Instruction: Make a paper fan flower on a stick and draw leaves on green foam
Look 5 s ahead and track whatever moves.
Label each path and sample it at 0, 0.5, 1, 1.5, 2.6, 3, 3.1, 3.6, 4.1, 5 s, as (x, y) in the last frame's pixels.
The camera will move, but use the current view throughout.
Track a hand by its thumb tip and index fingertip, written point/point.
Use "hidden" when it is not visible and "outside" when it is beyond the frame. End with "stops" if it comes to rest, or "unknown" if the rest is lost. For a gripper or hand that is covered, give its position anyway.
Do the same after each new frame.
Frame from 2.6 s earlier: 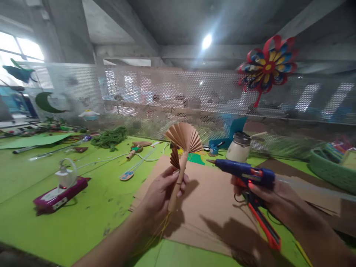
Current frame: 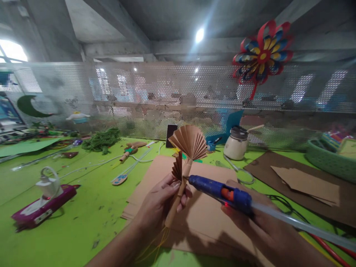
paper fan flower on a stick: (187, 163) (187, 164) (189, 165) (185, 162) (174, 158) (182, 162) (183, 160) (187, 163) (192, 166) (191, 169)
blue hot glue gun: (225, 194) (225, 194) (224, 194) (221, 178) (210, 175) (206, 172) stops
left hand: (182, 184)/(187, 184) (182, 185)/(185, 180) (182, 185)/(186, 181) (179, 181)/(182, 181) (169, 177)/(173, 178) (178, 180)/(180, 182) (181, 180)/(182, 181) (186, 191)/(188, 183) (188, 195)/(192, 183) (187, 188)/(188, 190)
right hand: (223, 205)/(218, 210) (224, 205)/(223, 215) (223, 205)/(226, 215) (220, 188)/(217, 181) (215, 176)/(212, 174) (193, 173)/(191, 173) (185, 178)/(183, 172) (196, 187)/(194, 190) (202, 185)/(198, 185) (194, 190)/(189, 196)

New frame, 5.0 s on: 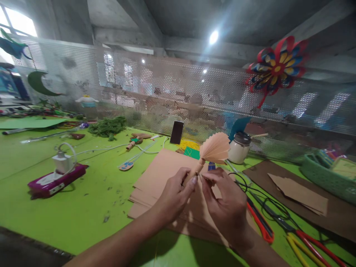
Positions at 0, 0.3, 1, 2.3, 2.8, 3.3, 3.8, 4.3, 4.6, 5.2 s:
paper fan flower on a stick: (202, 162) (201, 162) (200, 162) (201, 163) (212, 165) (214, 167) (214, 166) stops
left hand: (196, 179)/(195, 181) (195, 178)/(194, 181) (195, 176)/(193, 181) (194, 178)/(198, 181) (204, 183)/(202, 192) (204, 186)/(201, 195) (203, 186)/(201, 195) (203, 183)/(200, 193) (203, 186)/(200, 194) (201, 183)/(200, 191)
right hand: (205, 180)/(201, 184) (203, 181)/(199, 183) (201, 179)/(199, 178) (207, 172)/(212, 190) (209, 174)/(203, 171) (210, 178)/(202, 181) (210, 175)/(202, 177) (210, 178)/(203, 180) (210, 177)/(203, 180) (213, 178)/(209, 176)

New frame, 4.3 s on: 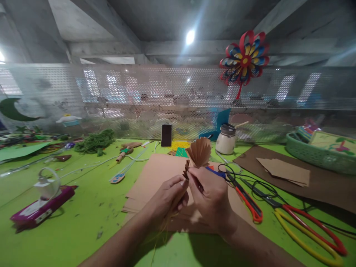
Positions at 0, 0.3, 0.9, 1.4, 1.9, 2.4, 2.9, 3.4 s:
paper fan flower on a stick: (195, 164) (195, 164) (194, 162) (188, 164) (183, 161) (187, 161) (186, 159) (160, 148)
left hand: (188, 181)/(187, 191) (189, 184)/(188, 192) (187, 181)/(187, 189) (181, 178)/(185, 184) (174, 177)/(184, 180) (183, 182)/(190, 194) (187, 179)/(189, 183) (166, 164)/(167, 166)
right hand: (192, 175)/(186, 179) (192, 174)/(187, 178) (194, 175)/(190, 173) (202, 170)/(198, 174) (192, 175)/(189, 179) (181, 179)/(179, 187) (182, 174)/(180, 181) (208, 152)/(208, 154)

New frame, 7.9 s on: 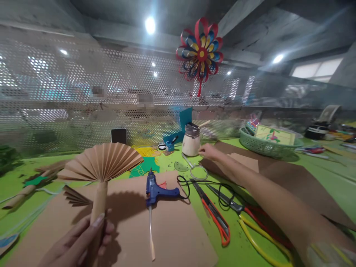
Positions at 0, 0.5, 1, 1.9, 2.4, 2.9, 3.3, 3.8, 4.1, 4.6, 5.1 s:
paper fan flower on a stick: hidden (107, 189) (107, 191) (106, 195) (95, 196) (118, 200) stops
blue hot glue gun: (156, 191) (156, 191) (156, 191) (155, 196) (168, 176) (167, 211) (169, 210) (168, 212) (169, 207) (169, 208) (166, 212)
small brown pleated paper leaf: hidden outside outside (164, 261) stops
right hand: (193, 155)/(192, 152) (202, 177)/(204, 177) outside (158, 201)/(159, 193) (168, 195)/(163, 190) (174, 221)/(160, 238) (174, 219)/(164, 238) (171, 221)/(168, 240) (173, 216)/(166, 232) (173, 218)/(166, 238) (170, 221)/(163, 244)

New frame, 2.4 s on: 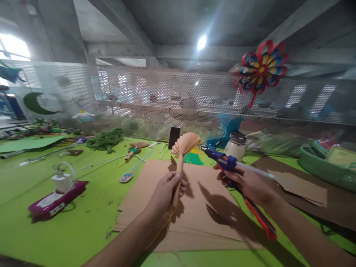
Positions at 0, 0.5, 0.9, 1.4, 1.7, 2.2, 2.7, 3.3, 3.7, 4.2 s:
paper fan flower on a stick: (181, 158) (194, 164) stops
blue hot glue gun: (225, 160) (229, 177) (231, 177) (229, 178) (230, 176) (230, 176) (229, 177) stops
left hand: (184, 174)/(182, 180) (191, 181)/(193, 189) (193, 182)/(196, 191) (193, 181)/(195, 192) (193, 182)/(195, 192) (193, 182)/(196, 193) (192, 180)/(194, 191) (193, 180)/(195, 191) stops
right hand: (224, 172)/(217, 171) (233, 185)/(220, 193) (233, 185)/(222, 195) (230, 185)/(225, 198) (232, 183)/(223, 193) (231, 185)/(223, 196) (230, 185)/(222, 198) (227, 186)/(221, 200) stops

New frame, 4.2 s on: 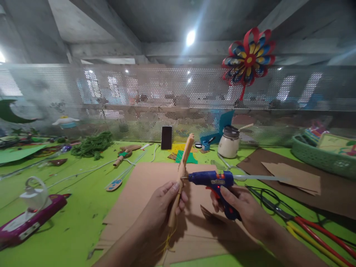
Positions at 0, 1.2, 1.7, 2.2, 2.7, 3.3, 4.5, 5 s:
paper fan flower on a stick: (182, 166) (174, 164) (169, 158) (172, 161) (175, 163) (194, 175) (203, 177) (204, 179)
blue hot glue gun: (216, 180) (225, 168) (214, 172) (206, 173) stops
small brown pleated paper leaf: (210, 217) (210, 217) (210, 217) (210, 217) (210, 225) (207, 180) (215, 189) (217, 188)
left hand: (182, 183)/(186, 198) (173, 181)/(177, 183) (171, 178)/(174, 177) (173, 178)/(177, 179) (176, 178)/(178, 184) (195, 196)/(196, 201) (199, 204)/(199, 205) (201, 205)/(199, 208)
right hand: (219, 187)/(216, 203) (227, 173)/(219, 183) (214, 174)/(213, 168) (216, 186)/(215, 189) (216, 233)/(222, 237) (200, 189)/(201, 190) (210, 198)/(208, 194) (212, 198)/(210, 195)

